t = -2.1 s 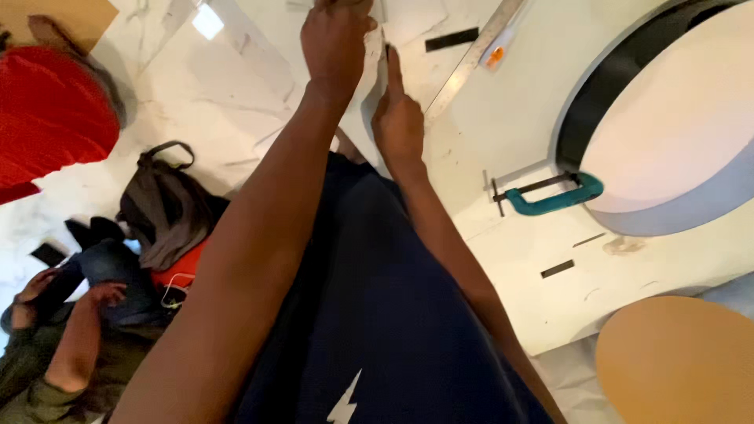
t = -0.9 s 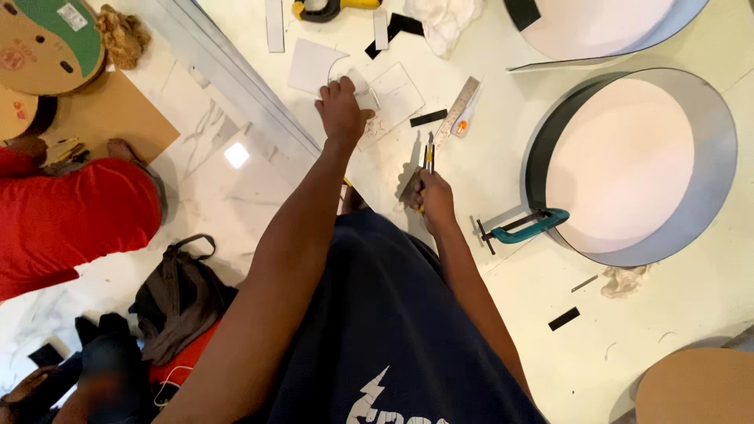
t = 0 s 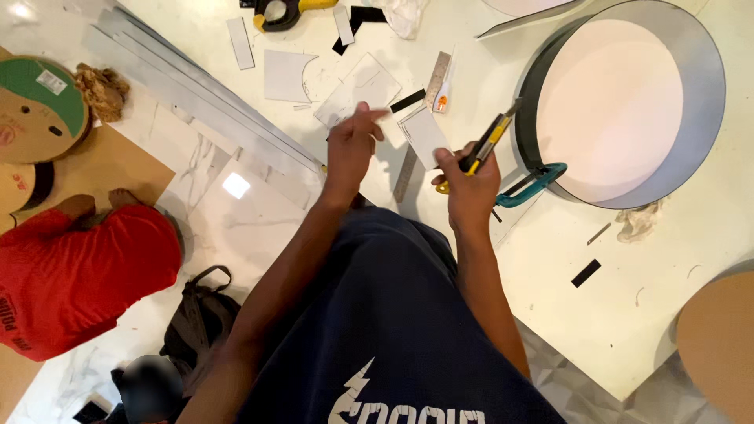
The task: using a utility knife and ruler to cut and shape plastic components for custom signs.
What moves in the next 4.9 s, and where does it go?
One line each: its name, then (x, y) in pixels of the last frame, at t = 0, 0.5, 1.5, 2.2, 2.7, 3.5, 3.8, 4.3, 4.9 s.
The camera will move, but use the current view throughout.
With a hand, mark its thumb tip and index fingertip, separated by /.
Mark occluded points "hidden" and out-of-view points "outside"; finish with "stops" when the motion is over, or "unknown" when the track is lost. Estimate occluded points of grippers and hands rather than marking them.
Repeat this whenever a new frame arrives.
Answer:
yellow and black utility knife: (483, 146) (510, 169) (436, 157) (434, 114) (440, 114) (463, 115) (489, 152) (666, 235) outside
steel ruler: (422, 127) (422, 127) (422, 127) (437, 132) (444, 122) (446, 133) (464, 144) (586, 188) outside
small white plastic rectangle: (424, 137) (428, 156) (353, 72) stops
narrow white plastic strip: (240, 44) (240, 44) (240, 44) (245, 35) (255, 41) (342, 91) (394, 69) (544, 86) outside
left hand: (362, 103)/(389, 115) (404, 105)/(419, 135) (337, 88)/(333, 104) (260, 62)/(236, 57) (256, 63)/(248, 62) (321, 82)/(313, 69) (358, 61)/(348, 36) (495, 91)/(482, 35) (707, 203)/(723, 102)
right hand: (442, 149)/(462, 155) (450, 172)/(480, 182) (420, 170)/(432, 181) (431, 134)/(442, 130) (442, 140)/(448, 133) (452, 133)/(450, 141) (477, 139)/(477, 132) (602, 220)/(631, 218) outside

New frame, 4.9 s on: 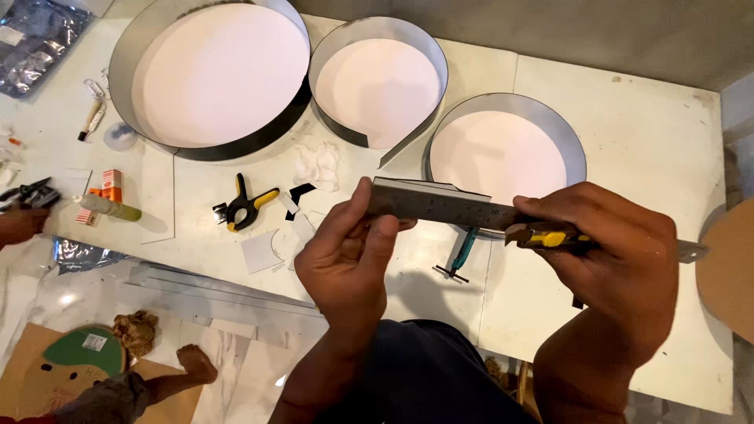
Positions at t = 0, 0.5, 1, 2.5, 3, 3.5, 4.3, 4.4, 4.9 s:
yellow and black utility knife: (556, 238) (515, 232) (492, 229) (414, 284) (383, 243) (396, 248) (374, 256) (375, 254) (385, 245)
steel ruler: (518, 221) (492, 225) (476, 228) (402, 293) (374, 251) (372, 250) (374, 250) stops
narrow white plastic strip: (430, 186) (388, 204) (366, 210) (345, 313) (319, 260) (328, 257) stops
left hand: (392, 219)/(365, 183) (341, 230)/(321, 208) (321, 234)/(302, 214) (340, 327)/(332, 319) (321, 273)/(318, 276) (292, 284)/(289, 288) (270, 260)/(251, 256) (259, 261)/(246, 250) (249, 240)/(252, 232)
right hand: (518, 230)/(523, 199) (483, 228)/(484, 203) (463, 233)/(466, 204) (405, 291)/(413, 302) (381, 253)/(383, 251) (387, 250)/(385, 253) (379, 270)/(385, 263) (379, 270)/(385, 262) (385, 257)/(389, 256)

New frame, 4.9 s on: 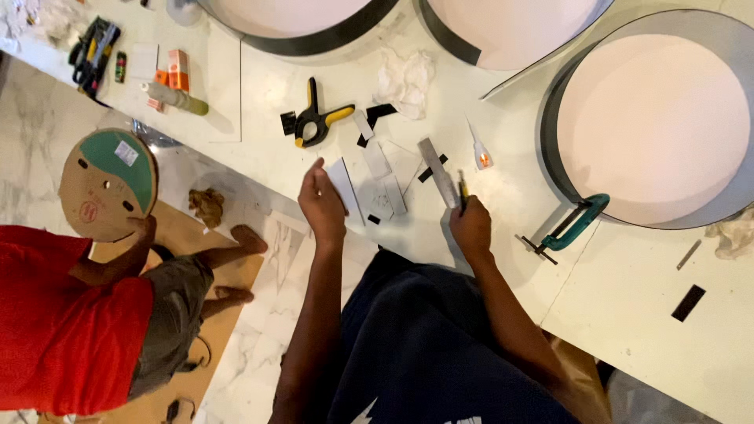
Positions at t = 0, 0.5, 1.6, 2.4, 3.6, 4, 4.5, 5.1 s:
yellow and black utility knife: (463, 194) (524, 197) (621, 296) (648, 322) (657, 307) (649, 308) (650, 307) (619, 283)
steel ruler: (454, 203) (506, 195) (562, 273) (577, 295) (586, 283) (587, 289) (580, 292) (559, 282)
white plastic sheet with curved cutout: (342, 188) (387, 179) (511, 229) (480, 235) (501, 296) (497, 299) (486, 307) (464, 295)
left hand: (317, 172)/(321, 161) (358, 171)/(353, 157) (401, 223)/(364, 200) (394, 205)/(363, 162) (417, 242)/(379, 198) (409, 242)/(381, 211) (401, 238)/(379, 219) (388, 230)/(367, 212)
right hand: (460, 208)/(464, 208) (505, 203)/(510, 198) (585, 297)/(591, 271) (602, 320)/(610, 287) (601, 306)/(617, 272) (606, 307)/(615, 277) (597, 307)/(620, 285) (574, 297)/(591, 278)

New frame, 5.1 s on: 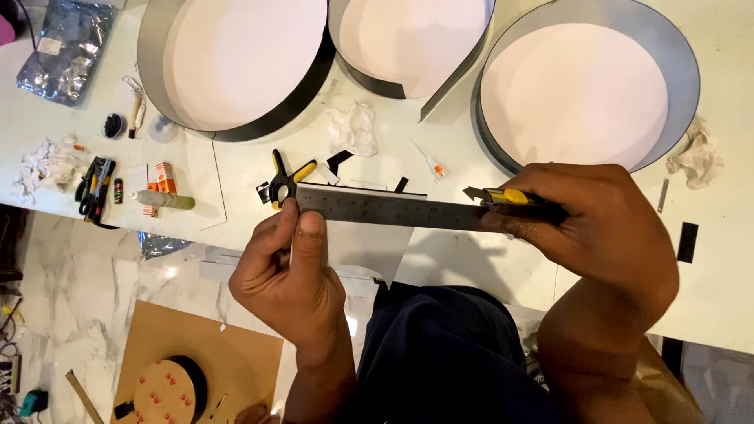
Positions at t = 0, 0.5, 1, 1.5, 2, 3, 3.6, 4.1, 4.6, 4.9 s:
yellow and black utility knife: (516, 201) (468, 218) (461, 249) (456, 255) (451, 241) (486, 211) (467, 241) (500, 195) (509, 190) (509, 182)
steel ruler: (465, 217) (445, 251) (432, 274) (427, 291) (420, 288) (432, 252) (410, 278) (419, 281) (426, 273) (424, 270)
white plastic sheet with curved cutout: (356, 231) (384, 256) (384, 271) (380, 273) (373, 270) (382, 208) (368, 247) (378, 257) (385, 249) (382, 245)
left hand: (311, 218)/(291, 210) (362, 227)/(350, 220) (366, 240)/(358, 235) (373, 237)/(365, 226) (365, 232)/(357, 215) (391, 262)/(378, 239) (407, 257)/(386, 235) (426, 272)/(412, 259) (432, 263)/(422, 251) (427, 260)/(402, 231)
right hand: (486, 227)/(495, 207) (439, 238)/(442, 227) (427, 270)/(435, 255) (421, 281)/(441, 280) (408, 275)/(435, 274) (428, 237)/(456, 240) (409, 268)/(440, 267) (436, 211)/(416, 212) (446, 208)/(428, 202) (443, 198)/(427, 199)

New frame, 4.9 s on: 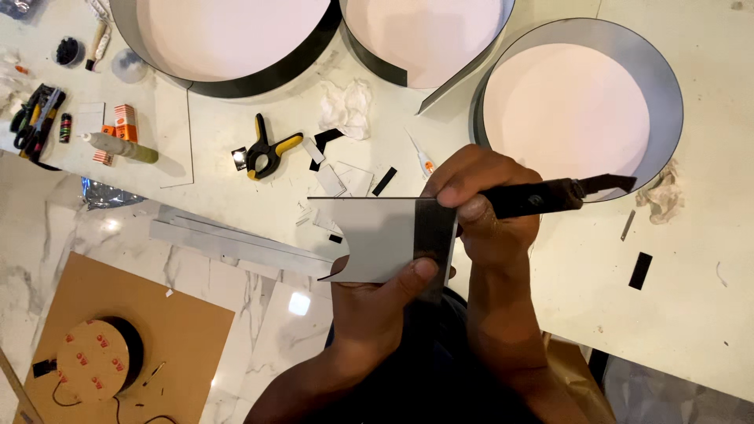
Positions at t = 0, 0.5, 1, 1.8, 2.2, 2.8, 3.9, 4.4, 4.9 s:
yellow and black utility knife: (540, 197) (517, 190) (490, 196) (487, 201) (480, 208) (477, 217) (474, 224) (473, 219) (575, 169)
steel ruler: (426, 271) (417, 263) (380, 208) (391, 202) (385, 218) (388, 227) (389, 239) (387, 241) (194, 232)
white plastic sheet with curved cutout: (385, 239) (375, 230) (321, 162) (325, 118) (320, 126) (325, 131) (332, 139) (333, 137) (41, 167)
left hand: (427, 260)/(403, 226) (418, 246)/(399, 225) (371, 181)/(337, 142) (383, 154)/(354, 88) (381, 169)/(349, 112) (387, 180)/(353, 118) (389, 187)/(360, 137) (391, 186)/(374, 138) (151, 217)/(44, 139)
right hand: (467, 201)/(445, 199) (458, 184)/(432, 180) (555, 219)/(444, 156) (483, 207)/(487, 178) (479, 216)/(483, 182) (479, 226)/(479, 188) (480, 240)/(473, 196) (477, 230)/(470, 192) (557, 162)/(555, 150)

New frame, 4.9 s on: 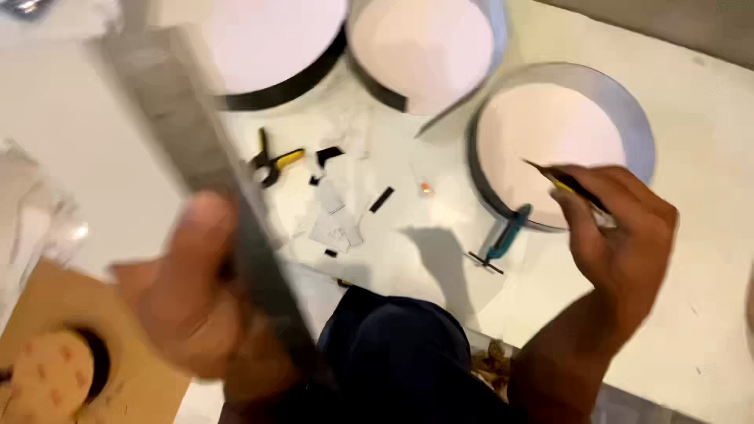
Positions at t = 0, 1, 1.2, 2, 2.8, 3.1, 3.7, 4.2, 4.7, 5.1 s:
yellow and black utility knife: (568, 185) (435, 278) (425, 261) (424, 269) (444, 308) (420, 303) (448, 243) (431, 236) (444, 230) (432, 226)
steel ruler: (230, 224) (359, 217) (357, 219) (355, 211) (359, 235) (369, 218) (432, 225) (416, 215) (432, 209) (418, 206)
white plastic sheet with curved cutout: (100, 153) (292, 150) (289, 154) (288, 162) (272, 180) (283, 171) (325, 224) (326, 222) (305, 196) (337, 212)
left hand: (208, 203)/(91, 129) (351, 178)/(319, 142) (346, 179)/(317, 145) (343, 183)/(328, 172) (347, 207)/(316, 182) (352, 189)/(329, 179) (332, 232)/(342, 235) (336, 229)/(354, 241) (305, 196)/(317, 208) (349, 229)/(357, 244)
right hand: (552, 178)/(550, 167) (404, 280)/(407, 276) (398, 264)/(396, 270) (396, 286)/(397, 288) (400, 318)/(403, 314) (392, 306)/(395, 290) (431, 234)/(434, 246) (417, 224)/(420, 237) (432, 221)/(433, 233) (418, 220)/(419, 231)

